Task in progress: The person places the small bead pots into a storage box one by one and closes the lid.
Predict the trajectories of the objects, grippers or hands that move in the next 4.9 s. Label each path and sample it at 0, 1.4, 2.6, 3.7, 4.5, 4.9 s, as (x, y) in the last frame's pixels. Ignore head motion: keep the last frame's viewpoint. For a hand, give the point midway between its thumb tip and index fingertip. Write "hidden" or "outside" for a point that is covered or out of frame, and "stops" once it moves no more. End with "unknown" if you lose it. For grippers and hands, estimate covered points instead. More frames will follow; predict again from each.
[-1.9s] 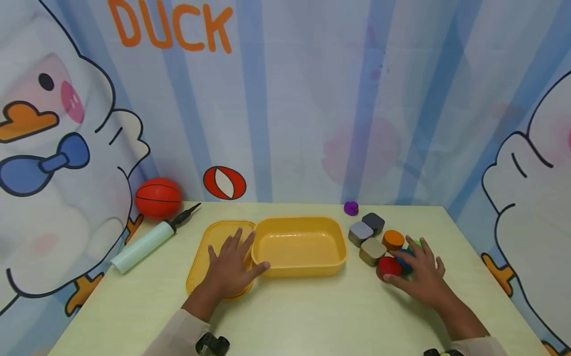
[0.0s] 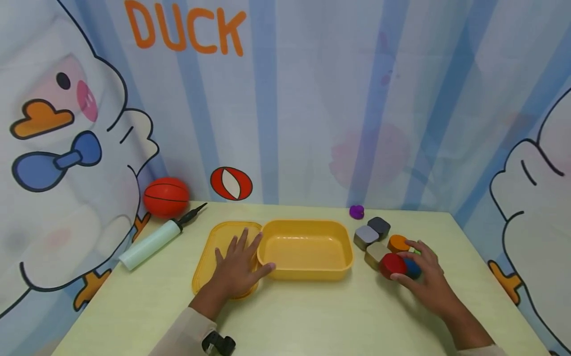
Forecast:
red-lidded round bead pot: (393, 266) (334, 241) (297, 235) (276, 239) stops
right hand: (385, 260) (330, 234) (296, 229) (277, 232) stops

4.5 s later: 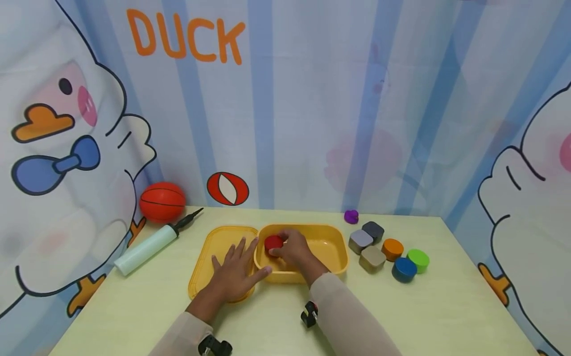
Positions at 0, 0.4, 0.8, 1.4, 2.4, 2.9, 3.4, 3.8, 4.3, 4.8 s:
right hand: (274, 238) (275, 240) (276, 237) (284, 232) (322, 232) (344, 237) (367, 244) (382, 249) (390, 254) (393, 258)

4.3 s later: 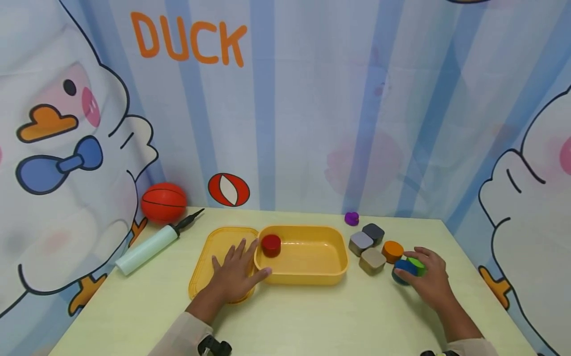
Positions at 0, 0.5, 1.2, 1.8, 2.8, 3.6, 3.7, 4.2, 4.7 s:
blue-lidded round bead pot: (404, 272) (404, 271) (404, 271) (407, 265) (382, 252) (353, 238) (349, 236) (330, 236) (315, 239)
right hand: (390, 256) (393, 260) (393, 262) (395, 257) (372, 243) (346, 231) (343, 230) (325, 230) (311, 232)

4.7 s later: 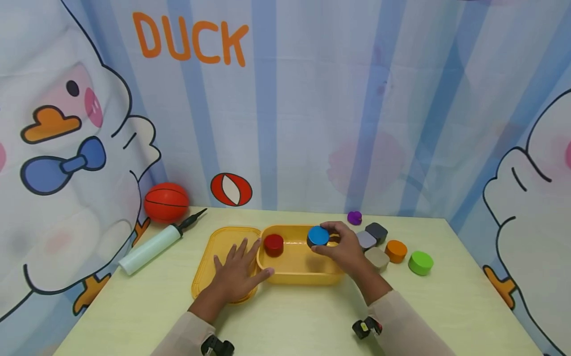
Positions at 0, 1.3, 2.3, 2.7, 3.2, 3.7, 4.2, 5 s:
blue-lidded round bead pot: (318, 238) (286, 256) (277, 260) (273, 260) stops
right hand: (314, 232) (284, 249) (281, 252) (282, 252) (283, 251) (293, 247) (307, 241) (345, 238)

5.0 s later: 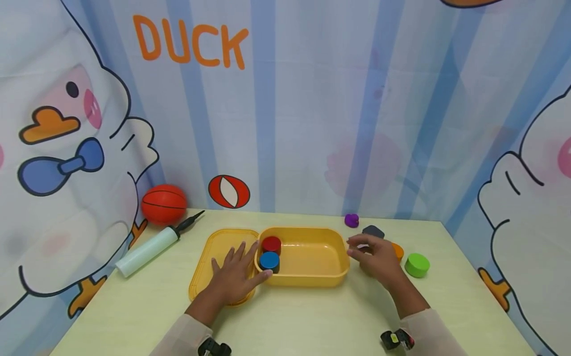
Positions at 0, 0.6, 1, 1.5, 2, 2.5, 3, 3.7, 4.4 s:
right hand: (342, 241) (370, 247) (384, 251) (397, 248) (406, 251) (404, 253) (404, 255) (404, 254) (405, 248)

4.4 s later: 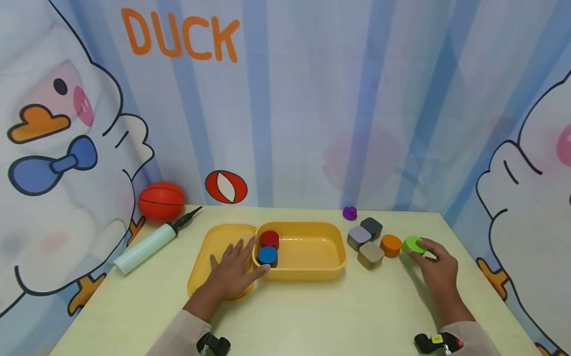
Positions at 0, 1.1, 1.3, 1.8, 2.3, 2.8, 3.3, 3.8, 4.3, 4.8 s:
green-lidded round bead pot: (414, 247) (394, 229) (390, 227) (379, 221) (361, 215) (337, 218) (318, 221) (306, 226) (298, 233) (292, 235)
right hand: (403, 240) (385, 226) (381, 224) (371, 218) (355, 215) (333, 217) (316, 220) (303, 224) (295, 229) (290, 231)

